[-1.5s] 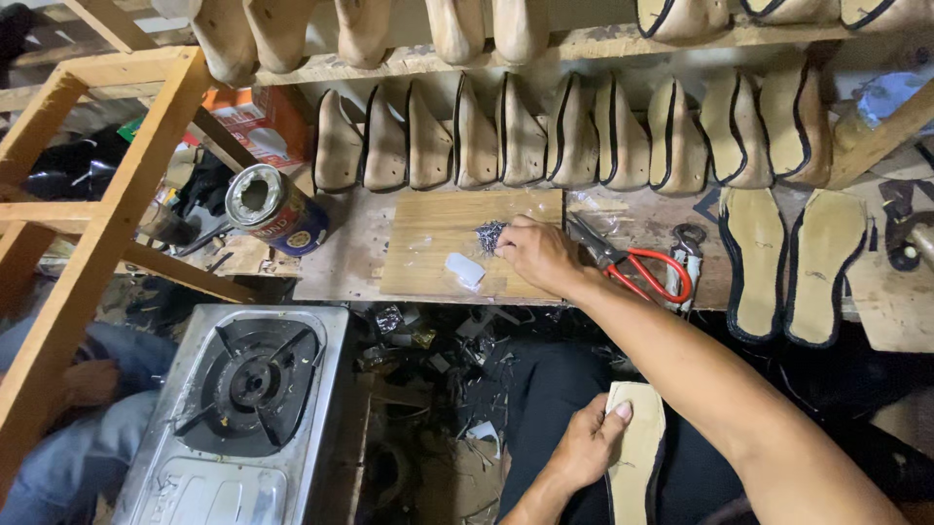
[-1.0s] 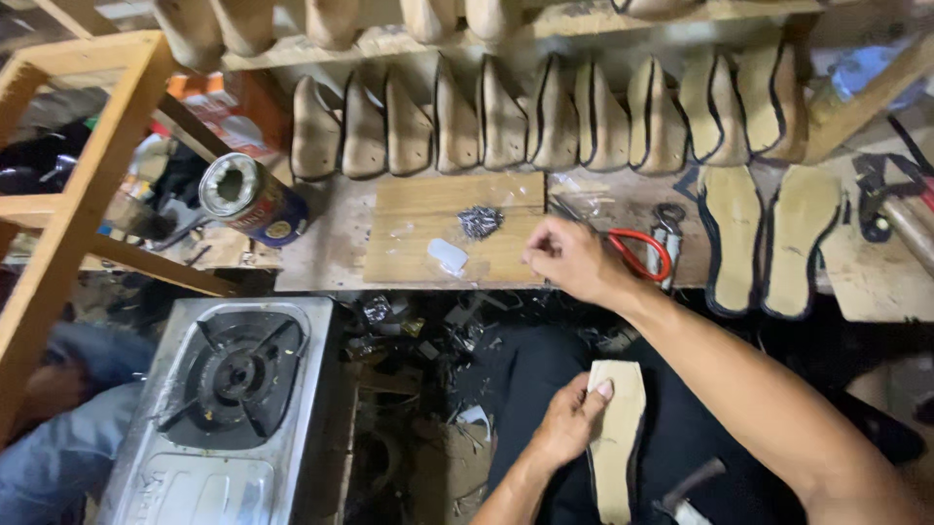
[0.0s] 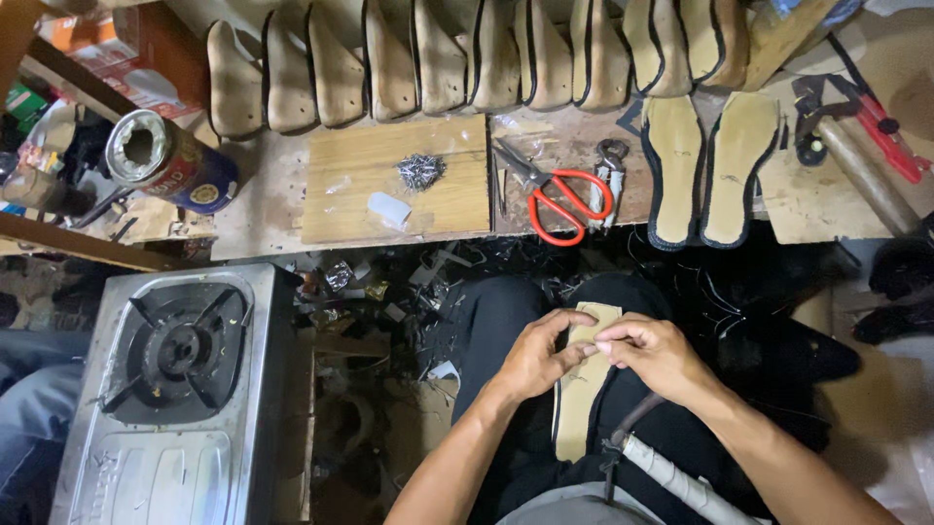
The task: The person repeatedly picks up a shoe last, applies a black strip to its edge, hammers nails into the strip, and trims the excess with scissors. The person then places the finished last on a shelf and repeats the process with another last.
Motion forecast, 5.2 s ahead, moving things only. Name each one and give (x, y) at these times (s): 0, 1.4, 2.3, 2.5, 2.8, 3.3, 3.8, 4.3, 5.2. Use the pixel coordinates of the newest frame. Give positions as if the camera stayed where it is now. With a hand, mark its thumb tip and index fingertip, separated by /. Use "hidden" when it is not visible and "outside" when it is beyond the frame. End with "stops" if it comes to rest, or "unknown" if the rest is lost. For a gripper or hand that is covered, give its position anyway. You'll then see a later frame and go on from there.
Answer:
wooden shoe last with black-edged insole: (582, 382) (580, 380) (587, 368) (581, 376) (532, 398) (507, 390) (518, 380) (519, 399) (532, 389)
hammer with white-wrapped handle: (668, 475) (690, 434) (650, 448) (668, 449) stops
red-handled scissors: (549, 190) (549, 190) (549, 190) (549, 190) (549, 190) (564, 201) (587, 382) (588, 390) (612, 358)
left hand: (592, 350)/(592, 320) (595, 359)/(580, 326) (617, 385)/(588, 315) (612, 375)/(579, 299) (543, 358)/(541, 333) (494, 333)/(503, 327) (470, 308)/(494, 291) (469, 337)/(495, 319) (505, 332)/(527, 324)
right hand: (606, 344)/(599, 340) (659, 433)/(658, 416) (663, 469)/(659, 435) (664, 384)/(667, 358) (582, 237)/(584, 209) (583, 227)/(588, 197) (582, 408)/(595, 384) (587, 413)/(598, 398) (588, 376)/(607, 366)

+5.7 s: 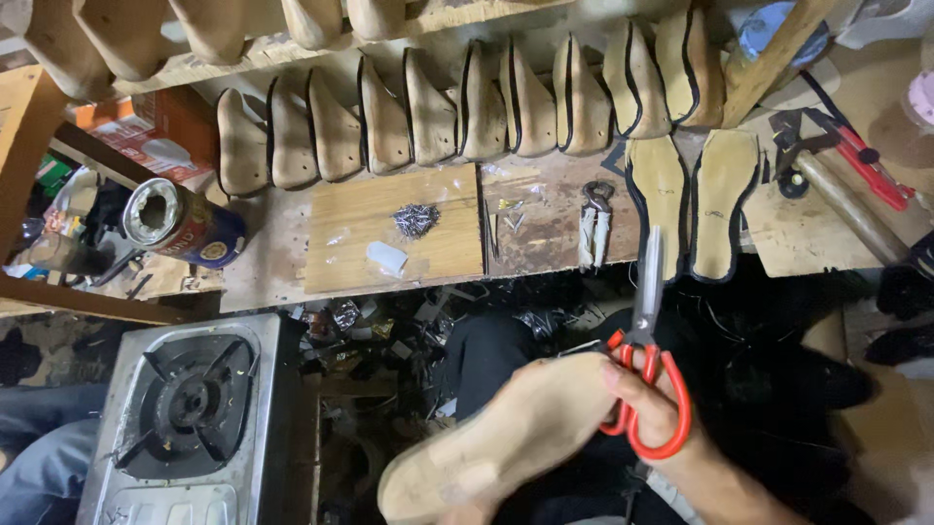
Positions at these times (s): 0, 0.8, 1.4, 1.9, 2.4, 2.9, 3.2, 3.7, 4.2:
wooden shoe last with black-edged insole: (499, 440) (429, 389) (419, 414) (426, 400) (614, 419) (499, 445) (506, 458) (500, 472) (491, 468)
red-handled scissors: (642, 350) (599, 432) (601, 448) (601, 441) (713, 325) (626, 402) (593, 421) (602, 436) (589, 365)
left hand: (543, 411)/(555, 373) (521, 426)/(512, 392) (520, 454)/(516, 425) (512, 454)/(511, 420) (542, 477)/(537, 423) (500, 399)/(498, 374) (526, 418)/(529, 393) (534, 444)/(538, 417) (521, 435)/(525, 412)
right hand: (607, 371)/(595, 367) (590, 455)/(606, 432) (594, 468)/(616, 456) (598, 457)/(615, 453) (695, 343)/(655, 331) (608, 420)/(617, 403) (586, 447)/(587, 401) (602, 458)/(604, 425) (576, 393)/(612, 369)

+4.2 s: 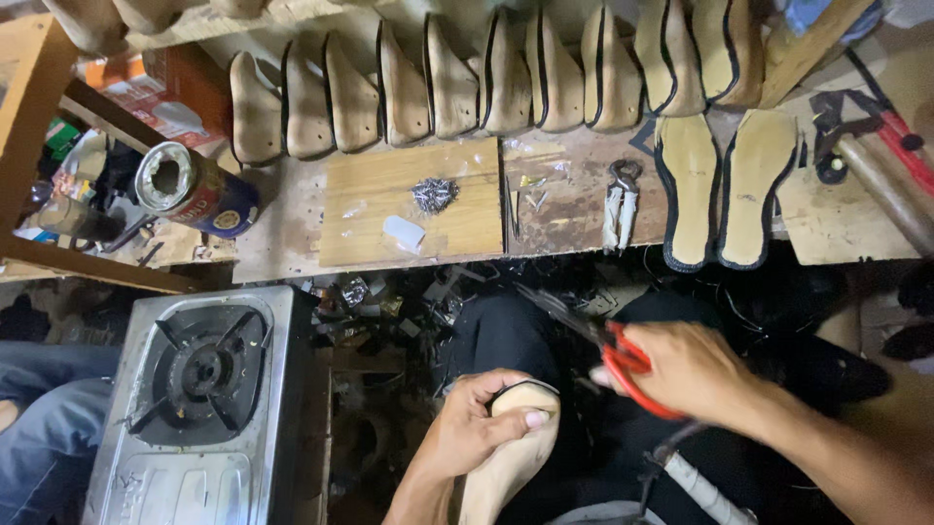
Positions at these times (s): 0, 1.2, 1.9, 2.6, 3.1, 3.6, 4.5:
wooden shoe last with black-edged insole: (511, 449) (508, 141) outside outside outside stops
wooden shoe last: outside outside outside outside outside outside (585, 346)
red-handled scissors: (610, 350) (552, 192) stops
left hand: (541, 418)/(545, 395) (431, 280)/(413, 244) (485, 365)/(486, 345) (500, 361)/(502, 344) (513, 359)/(513, 341) (494, 343)/(495, 319) (526, 361)/(553, 316)
right hand: (597, 378)/(635, 356) (563, 235)/(537, 197) outside outside (378, 12)/outside (388, 69)/outside (692, 271)/(680, 229)

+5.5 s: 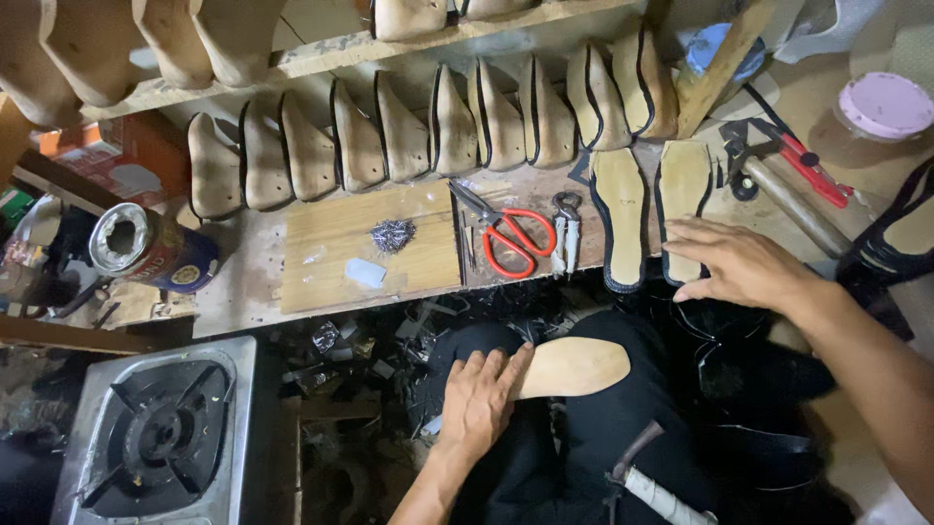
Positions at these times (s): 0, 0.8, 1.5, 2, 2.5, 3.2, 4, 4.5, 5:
wooden shoe last: (558, 367) (561, 366) (552, 366) (547, 366) (550, 365) (538, 384) (551, 370) (541, 370) (549, 367)
tan insole with black edge strip: (684, 204) (684, 204) (558, 362) (550, 362) (550, 363) (541, 392) (551, 368) (540, 365) (548, 362)
left hand: (508, 390)/(528, 341) (511, 401)/(524, 340) (493, 399)/(476, 351) (492, 398)/(475, 350) (494, 400)/(470, 347) (468, 406)/(462, 383) (496, 369)/(488, 354) (502, 360)/(494, 347) (501, 354)/(493, 342)
right hand: (684, 299)/(669, 246) (693, 279)/(698, 287) (532, 384)/(524, 365) (521, 387)/(514, 367) (522, 388)/(521, 366) (619, 386)/(614, 347) (540, 305)/(538, 288) (396, 240)/(399, 236) (433, 268)/(434, 269)

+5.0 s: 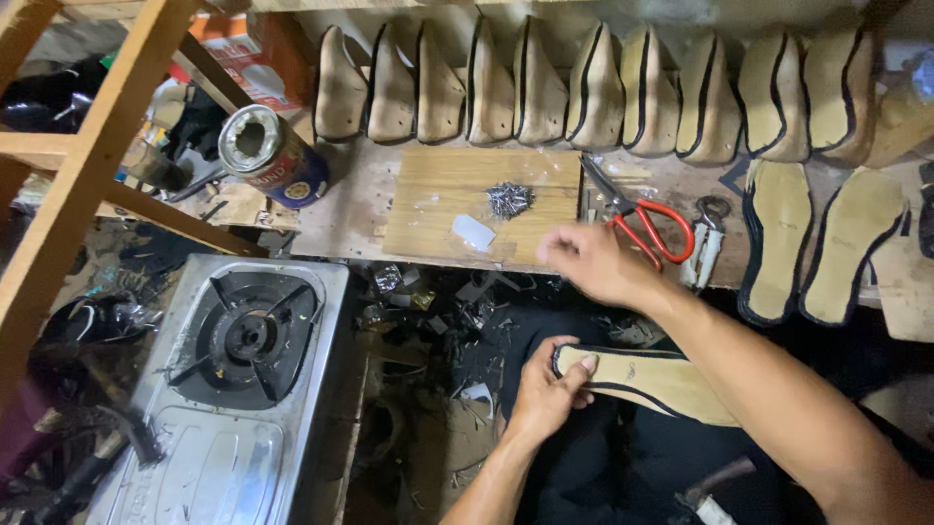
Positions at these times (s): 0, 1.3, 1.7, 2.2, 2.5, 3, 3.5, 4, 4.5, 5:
wooden shoe last: (642, 388) (665, 383) (646, 379) (648, 395) (642, 390) (645, 390) (647, 390) (644, 388) (648, 393) (653, 387)
tan insole with black edge strip: (645, 384) (672, 378) (649, 376) (652, 389) (645, 385) (647, 385) (650, 386) (647, 384) (652, 388) (660, 383)
hammer with white-wrapped handle: (712, 509) (712, 509) (712, 509) outside (715, 521) stops
right hand: (545, 254)/(543, 255) (559, 361)/(566, 355) (609, 374)/(603, 349) (715, 522)/(714, 485) (624, 317)/(624, 302) (527, 208)/(530, 202) (525, 196)/(535, 196) (525, 212)/(531, 218) (567, 351)/(574, 344) (563, 351)/(576, 345)

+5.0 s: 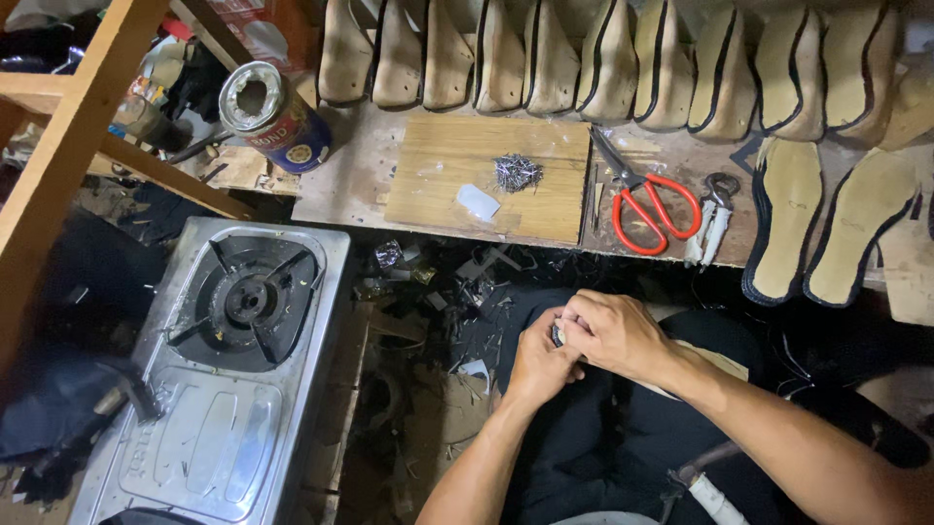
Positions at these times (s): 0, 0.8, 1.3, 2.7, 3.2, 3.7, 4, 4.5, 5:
wooden shoe last: (652, 366) (654, 365) (657, 358) (648, 365) (651, 367) (650, 364) (647, 368) (670, 387) (679, 434)
tan insole with black edge strip: (660, 362) (662, 362) (664, 355) (652, 361) (656, 366) (653, 363) (650, 365) (669, 393) (677, 444)
hammer with white-wrapped handle: (715, 500) (715, 500) (715, 500) (702, 442) (608, 365) (637, 382) (643, 399) outside outside
left hand: (580, 345)/(581, 317) (583, 339)/(579, 317) (577, 343)/(579, 324) (590, 336)/(578, 315) (584, 333)/(579, 319) (586, 339)/(580, 322) (588, 342)/(577, 319) (578, 373)/(568, 348) (622, 479)/(617, 416)
right hand: (564, 326)/(577, 322) (562, 326)/(576, 321) (557, 330)/(569, 325) (679, 461)/(685, 414) (614, 398)/(619, 357) (629, 402)/(637, 358) (642, 434)/(652, 393) outside/(764, 484) (700, 449)/(708, 414)

